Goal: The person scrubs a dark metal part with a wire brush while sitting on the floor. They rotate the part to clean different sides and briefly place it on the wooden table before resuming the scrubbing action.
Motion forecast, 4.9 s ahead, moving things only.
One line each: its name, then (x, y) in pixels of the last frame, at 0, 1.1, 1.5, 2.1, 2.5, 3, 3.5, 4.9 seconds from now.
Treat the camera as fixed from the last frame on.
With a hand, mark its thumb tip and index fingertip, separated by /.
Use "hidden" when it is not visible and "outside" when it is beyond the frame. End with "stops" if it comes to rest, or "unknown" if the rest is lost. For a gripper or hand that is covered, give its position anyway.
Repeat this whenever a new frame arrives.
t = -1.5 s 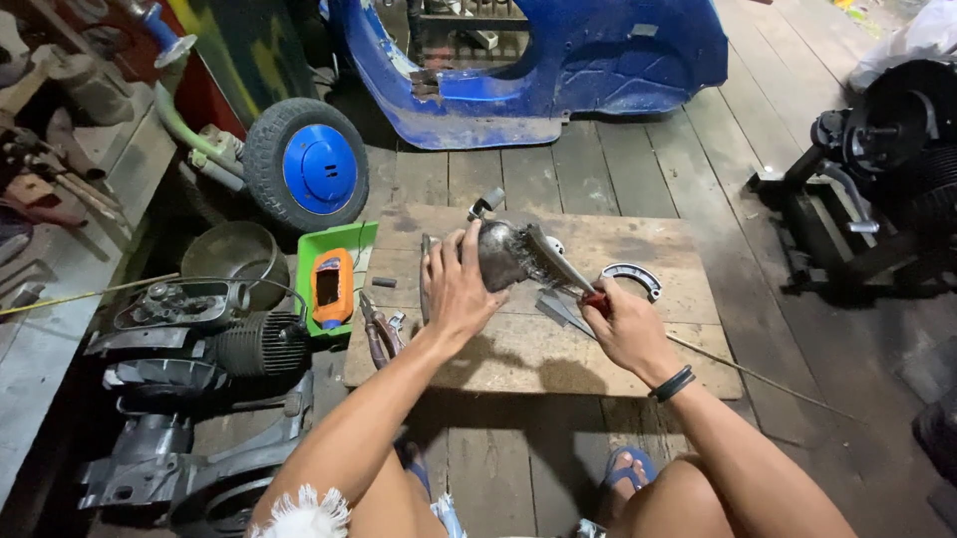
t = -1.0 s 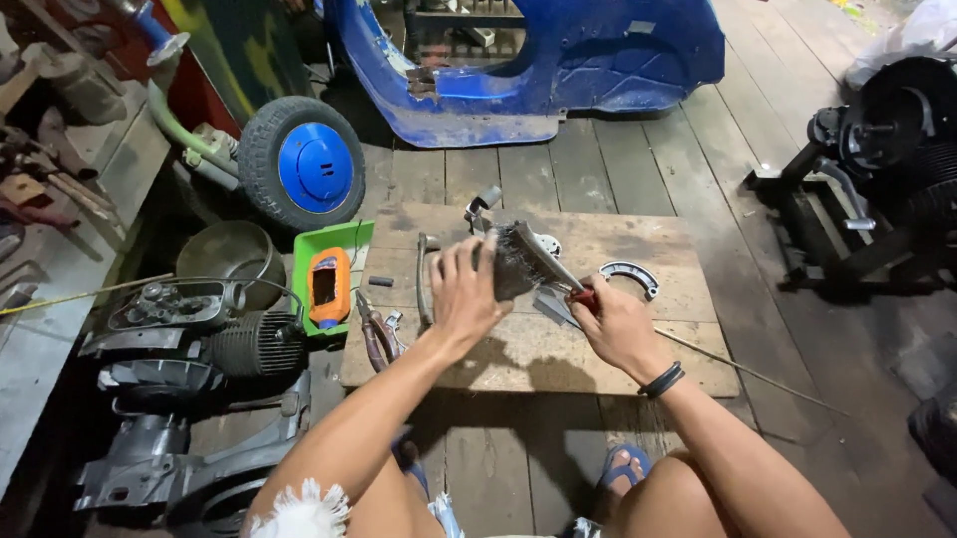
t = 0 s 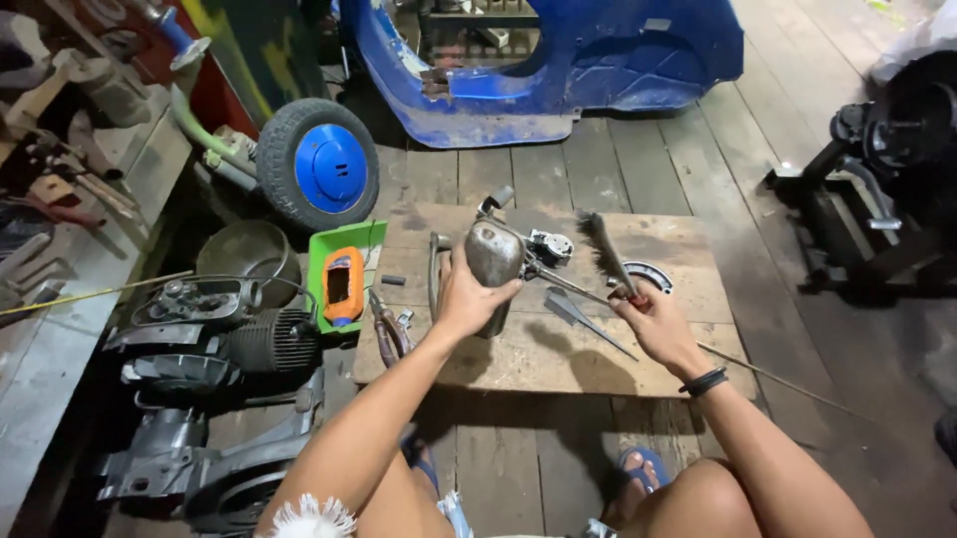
dark rounded metal part: (493, 266) (506, 260) (489, 249) (483, 248) (479, 265) (462, 273) (471, 284) (476, 287)
wire brush with red handle: (612, 262) (603, 258) (580, 268) (585, 264) (569, 260) (540, 294) (540, 305) (545, 305)
left hand: (526, 288)/(469, 233) (515, 301)/(485, 223) (502, 290)/(464, 218) (502, 286)/(457, 215) (506, 271)/(482, 224) (447, 226)/(486, 231) (466, 246)/(478, 243) (472, 247)/(489, 245)
right hand: (613, 309)/(615, 304) (631, 280)/(618, 309) (609, 294)/(619, 306) (598, 315)/(616, 295) (607, 302)/(620, 287) (581, 322)/(584, 302) (574, 333)/(578, 314) (579, 333)/(582, 314)

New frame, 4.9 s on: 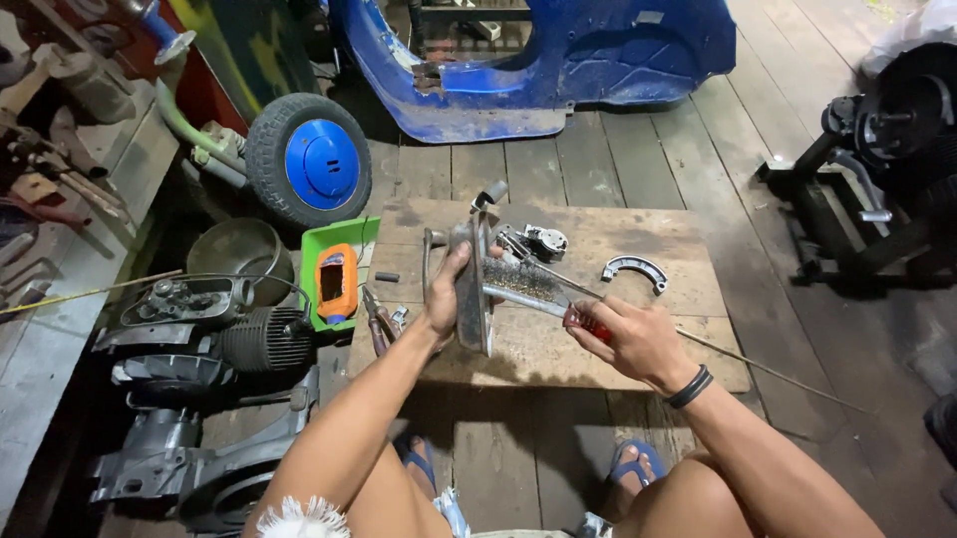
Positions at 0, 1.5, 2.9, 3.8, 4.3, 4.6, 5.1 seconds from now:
dark rounded metal part: (473, 284) (483, 286) (525, 265) (498, 227) (503, 218) (503, 217) (513, 235)
wire brush with red handle: (541, 302) (595, 259) (607, 240) (583, 236) (563, 236) stops
left hand: (468, 244)/(485, 241) (505, 268)/(470, 249) (549, 303)/(514, 220) (499, 257)/(485, 188) (501, 237)/(487, 180) (495, 243)/(484, 182) (511, 257)/(504, 197)
right hand: (576, 329)/(579, 311) (592, 295)/(602, 307) (629, 250)/(613, 293) (607, 245)/(603, 276) (585, 249)/(586, 280) stops

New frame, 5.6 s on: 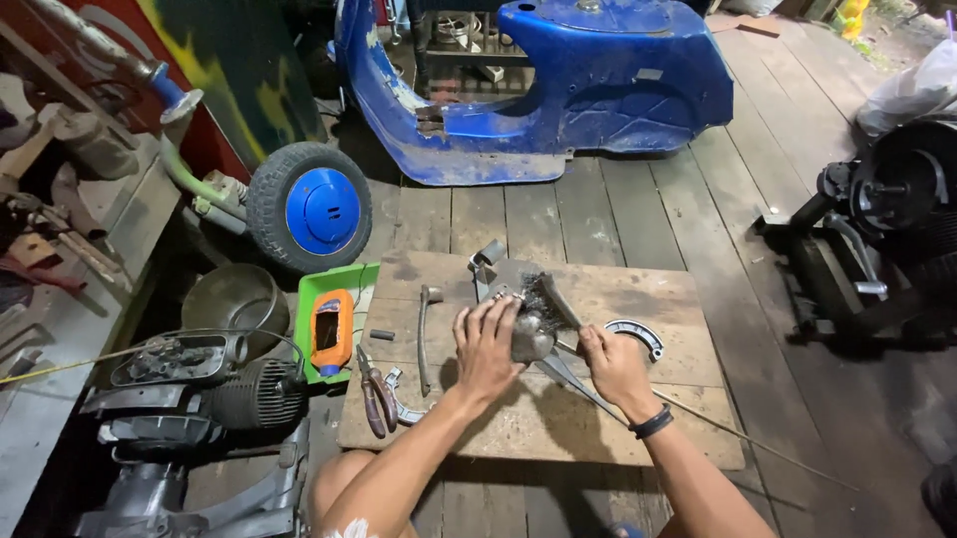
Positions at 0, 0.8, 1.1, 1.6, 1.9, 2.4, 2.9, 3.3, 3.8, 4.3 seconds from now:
dark rounded metal part: (528, 335) (498, 309) (478, 292) (488, 295) (490, 297) (489, 297) (512, 322) (512, 320) (496, 303) (502, 308)
wire brush with red handle: (564, 309) (546, 327) (544, 322) (546, 318) stops
left hand: (518, 363)/(518, 302) (504, 326)/(483, 277) (478, 306)/(452, 262) (494, 317)/(469, 268) (494, 318)/(471, 265) (498, 316)/(473, 266) (512, 344)/(497, 286) (510, 346)/(499, 287) (499, 328)/(478, 271) (501, 331)/(486, 275)
right hand: (584, 330)/(590, 355) (565, 344)/(577, 364) (567, 343)/(579, 363) (569, 337)/(576, 357) stops

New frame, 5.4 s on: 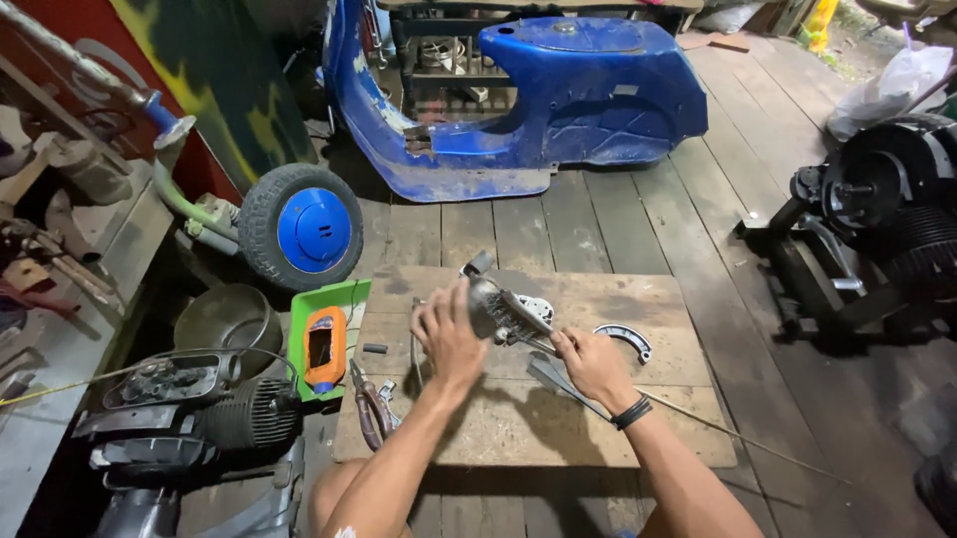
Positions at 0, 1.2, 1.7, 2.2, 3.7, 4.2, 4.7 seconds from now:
dark rounded metal part: (484, 308) (503, 319) (488, 307) (510, 327) (488, 309) (516, 338) (476, 304)
wire brush with red handle: (532, 320) (536, 312) (544, 309) (549, 301) (550, 316) (547, 305) (543, 322)
left hand: (486, 332)/(468, 280) (497, 345)/(483, 291) (483, 337)/(468, 282) (504, 351)/(496, 295) (483, 329)/(468, 282) (512, 364)/(497, 306) (477, 334)/(457, 276)

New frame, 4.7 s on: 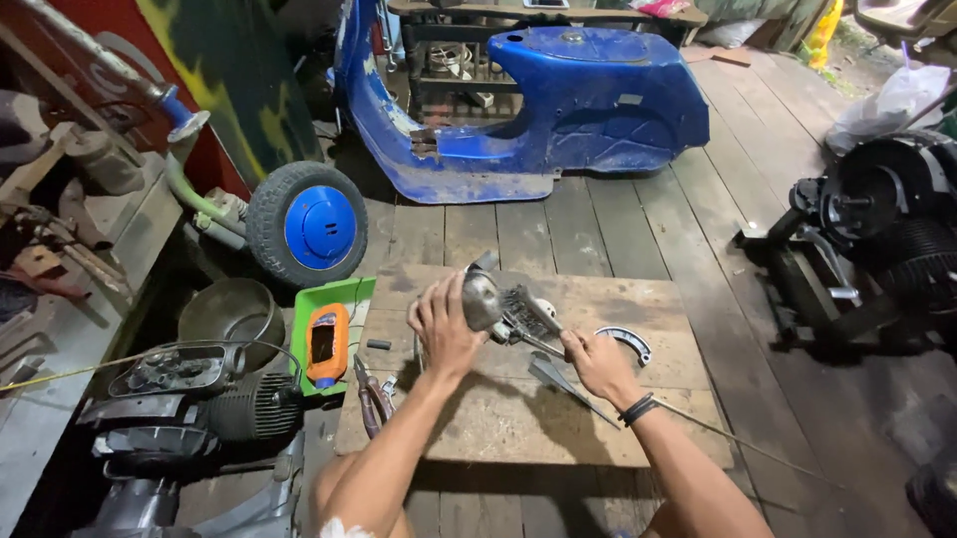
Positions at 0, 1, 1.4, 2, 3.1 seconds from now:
dark rounded metal part: (480, 300) (496, 311) (501, 314) (489, 306) (516, 332)
left hand: (481, 330)/(463, 272) (493, 343)/(479, 283) (497, 341)/(483, 286) (486, 325)/(470, 279) (512, 354)/(503, 298)

